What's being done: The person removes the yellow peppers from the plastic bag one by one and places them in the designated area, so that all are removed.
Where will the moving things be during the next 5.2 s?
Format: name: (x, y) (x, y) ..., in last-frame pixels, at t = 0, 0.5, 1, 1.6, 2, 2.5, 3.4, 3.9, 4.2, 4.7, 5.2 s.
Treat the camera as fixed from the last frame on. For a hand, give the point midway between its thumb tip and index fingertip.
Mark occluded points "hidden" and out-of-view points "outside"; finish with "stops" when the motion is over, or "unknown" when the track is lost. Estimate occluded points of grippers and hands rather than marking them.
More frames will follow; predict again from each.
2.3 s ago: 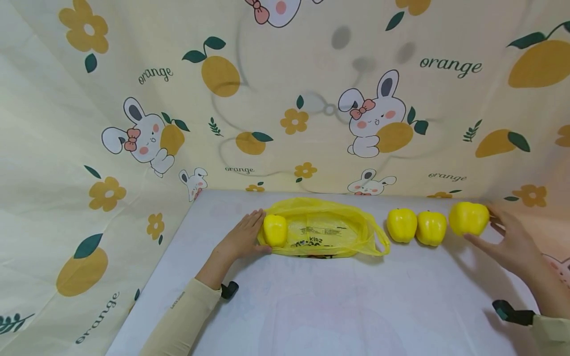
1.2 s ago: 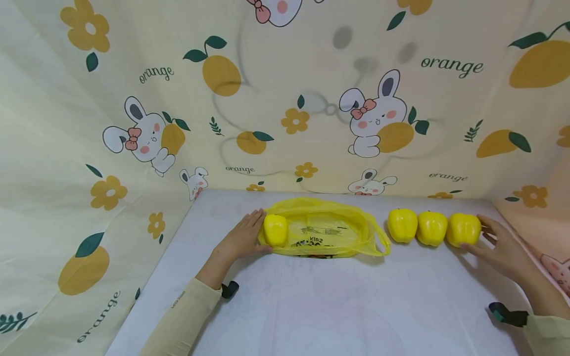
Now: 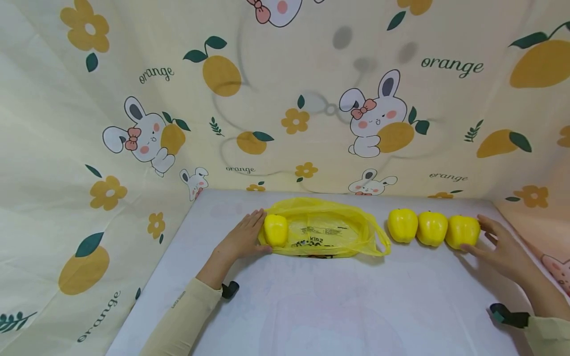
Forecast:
right hand: (473, 229) (471, 224) (458, 218) (423, 217) (400, 218) (375, 219) (339, 221) (322, 225) (310, 227) (297, 230) (290, 230)

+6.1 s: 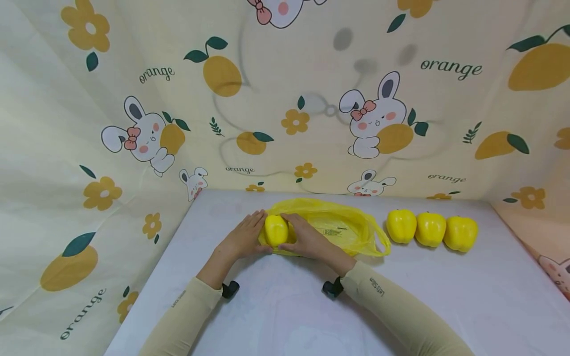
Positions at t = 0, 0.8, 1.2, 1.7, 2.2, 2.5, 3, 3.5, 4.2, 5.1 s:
yellow bell pepper: (276, 229) (287, 229) (297, 226) (310, 223) (325, 220) (336, 219) (352, 218) (371, 217) (398, 214) (436, 213)
right hand: (285, 231) (296, 229) (306, 226) (320, 224) (335, 222) (346, 221) (363, 220) (381, 220) (408, 218) (445, 215)

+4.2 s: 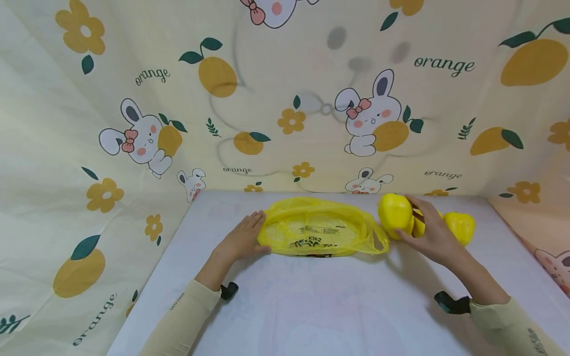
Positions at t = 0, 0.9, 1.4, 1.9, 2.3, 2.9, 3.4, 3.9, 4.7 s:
yellow bell pepper: (395, 212) (432, 209) (454, 208) (475, 211) (488, 214) (498, 219) (496, 228) (494, 232) (494, 235)
right hand: (405, 215) (442, 212) (463, 211) (484, 213) (497, 216) (511, 220) (511, 229) (504, 232) (501, 235)

